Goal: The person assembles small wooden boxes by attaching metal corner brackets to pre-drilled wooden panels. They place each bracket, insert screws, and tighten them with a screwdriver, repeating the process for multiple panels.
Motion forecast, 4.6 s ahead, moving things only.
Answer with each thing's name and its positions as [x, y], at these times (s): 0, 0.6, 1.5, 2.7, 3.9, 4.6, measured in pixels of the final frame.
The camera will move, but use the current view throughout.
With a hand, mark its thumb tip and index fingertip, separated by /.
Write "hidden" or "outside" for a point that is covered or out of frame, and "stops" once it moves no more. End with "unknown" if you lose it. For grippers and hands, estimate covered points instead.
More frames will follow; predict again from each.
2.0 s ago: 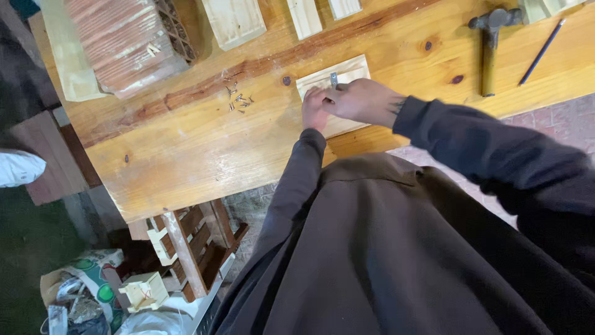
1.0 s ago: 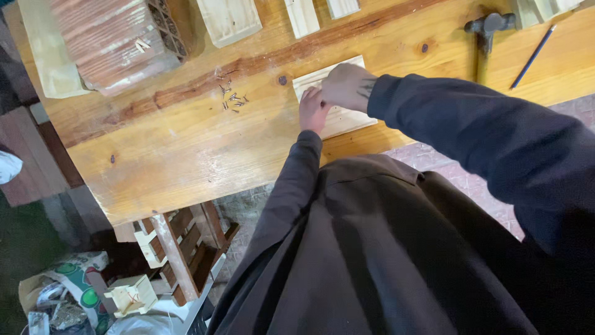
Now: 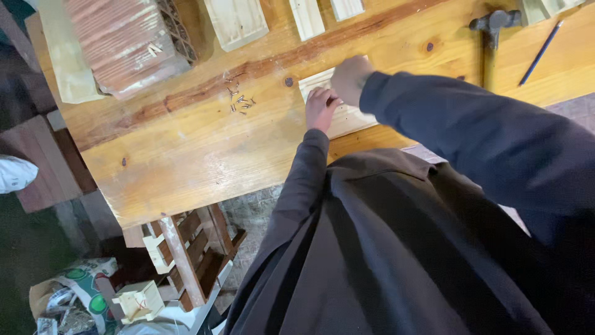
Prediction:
small pine panel: [325, 87] [329, 85] hidden [348, 86] [357, 76] [386, 7]
metal corner bracket: hidden hidden hidden [338, 84] [365, 75] [400, 9]
left hand: [340, 102]/[336, 102] [341, 100]/[337, 102] [332, 100]/[332, 100] [344, 106]/[333, 90] [344, 106]/[334, 79] [391, 246]/[407, 230]
right hand: [345, 87]/[348, 93] [344, 90]/[350, 92] [336, 92]/[343, 98] [428, 94]/[435, 79] [377, 100]/[380, 70] [400, 47]/[404, 15]

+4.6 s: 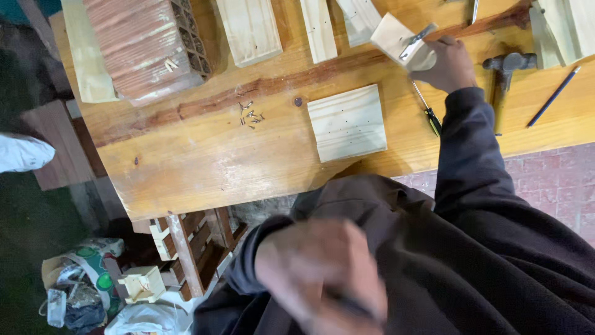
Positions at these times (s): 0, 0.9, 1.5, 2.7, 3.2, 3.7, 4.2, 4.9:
small pine panel: [402, 41] [409, 26] stops
metal corner bracket: [416, 42] [406, 8] stops
small pine panel: [359, 14] [359, 23] [343, 130] [350, 127] [350, 127] [349, 127] [353, 126] [349, 123]
metal corner bracket: [474, 11] [474, 11] hidden hidden hidden [445, 35] [442, 54] [367, 115]
metal corner bracket: [477, 11] [477, 11] [477, 11] hidden hidden [451, 31] [453, 36] [453, 36]
left hand: [364, 331]/[381, 316] [354, 325]/[365, 324] [330, 154]/[323, 121] [324, 144]/[341, 122] [322, 148]/[341, 124] [328, 147]/[339, 125] [333, 149]/[332, 123] [338, 143]/[328, 119]
right hand: [412, 78]/[419, 47] [356, 42]/[374, 4] [363, 141]/[357, 120] unknown

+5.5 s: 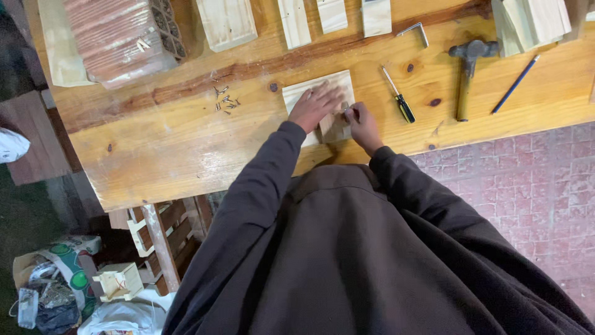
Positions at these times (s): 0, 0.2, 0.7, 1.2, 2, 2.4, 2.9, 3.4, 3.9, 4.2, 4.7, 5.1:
small pine panel: [334, 119] [331, 111] [315, 115] [317, 113] [317, 113] [317, 113] [316, 114] [329, 108] [337, 112] [331, 113] [319, 116] [316, 115]
metal corner bracket: [345, 109] [351, 107] [321, 112] [316, 109] [316, 109] [315, 110] [314, 111] [317, 110] [327, 113] [322, 115] [314, 116] [313, 116]
small metal screw: hidden hidden hidden hidden hidden hidden hidden hidden [239, 104] [268, 109] [317, 118] [313, 110]
left hand: [327, 107]/[338, 95] [321, 126]/[323, 99] [306, 135]/[306, 114] [302, 137]/[311, 119] [311, 135]/[313, 123] [308, 133]/[313, 121] [307, 130]/[312, 120] [310, 132]/[310, 120] [290, 140]/[291, 125] [312, 137]/[317, 124] [308, 135]/[313, 124] [308, 135]/[311, 125]
right hand: [348, 109]/[348, 113] [351, 108]/[351, 109] [323, 113]/[324, 110] [318, 112]/[316, 101] [318, 111]/[315, 101] [317, 110]/[313, 102] [321, 110]/[315, 100] [257, 116]/[251, 110] [243, 110]/[243, 111] [262, 134]/[263, 132] [322, 118]/[322, 115] [316, 113]/[317, 114]

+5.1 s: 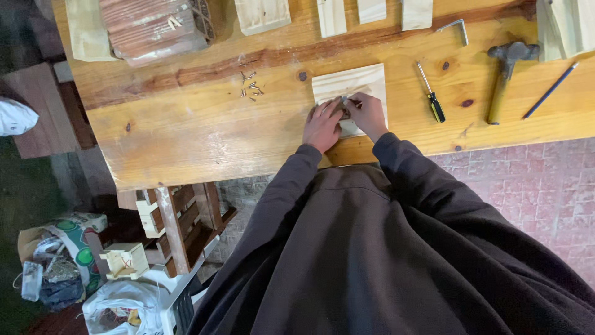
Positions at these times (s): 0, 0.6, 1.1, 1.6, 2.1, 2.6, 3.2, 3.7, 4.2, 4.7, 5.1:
black and yellow screwdriver: [431, 94] [431, 94] [431, 94] [433, 98] [367, 98] [356, 102] [351, 101] [344, 98] stops
left hand: [337, 125]/[341, 115] [344, 113]/[343, 105] [341, 105]/[344, 98] stops
right hand: [348, 102]/[347, 103] [347, 101]/[347, 101] [349, 103]/[349, 106] [430, 110]/[439, 103] [363, 103]/[370, 93] [355, 107]/[359, 98] [350, 107]/[354, 97] [346, 108]/[344, 101] [347, 87]/[368, 106] [361, 104]/[363, 107] [342, 95]/[364, 106]

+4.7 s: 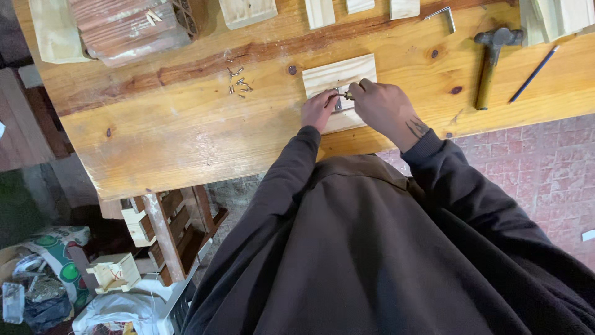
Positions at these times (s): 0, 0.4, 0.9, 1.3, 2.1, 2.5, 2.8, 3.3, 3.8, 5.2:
left hand: [338, 97]/[337, 94] [339, 98]/[337, 93] [339, 100]/[336, 96] [335, 101]/[336, 97] [338, 99]/[338, 95] [339, 100]/[339, 96] [338, 101]/[338, 96] [338, 100]/[339, 96] [334, 101]/[335, 99] [335, 102]/[330, 104]
right hand: [360, 97]/[363, 100] [340, 88]/[361, 99] [356, 103]/[357, 108] [351, 101]/[341, 86] [357, 92]/[345, 94] [350, 91]/[355, 89] [356, 98]/[356, 104] [356, 91]/[362, 88] [349, 95]/[356, 106] [351, 96]/[348, 96]

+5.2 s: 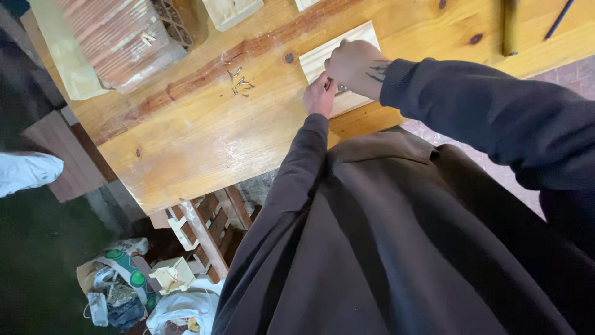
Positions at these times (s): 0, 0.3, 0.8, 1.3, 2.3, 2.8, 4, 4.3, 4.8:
black and yellow screwdriver: hidden hidden hidden [399, 52] [431, 39] stops
small pine panel: [342, 81] [344, 78] [346, 74] [349, 70] stops
metal corner bracket: [341, 87] [341, 85] [340, 80] [339, 76] stops
small metal screw: hidden hidden hidden hidden [239, 89] hidden [346, 84] stops
left hand: [335, 81]/[330, 85] [332, 85]/[330, 86] [334, 80]/[334, 78] [333, 85]/[331, 69] [247, 98]/[249, 92] [325, 103]/[329, 96] [340, 91]/[343, 84] [343, 86]/[345, 83] [345, 84]/[347, 82]
right hand: [345, 72]/[343, 72] [337, 81]/[338, 80] [338, 80]/[348, 76] [400, 60]/[409, 69] [420, 67]/[432, 63] [366, 103]/[362, 98] [354, 84]/[351, 82] stops

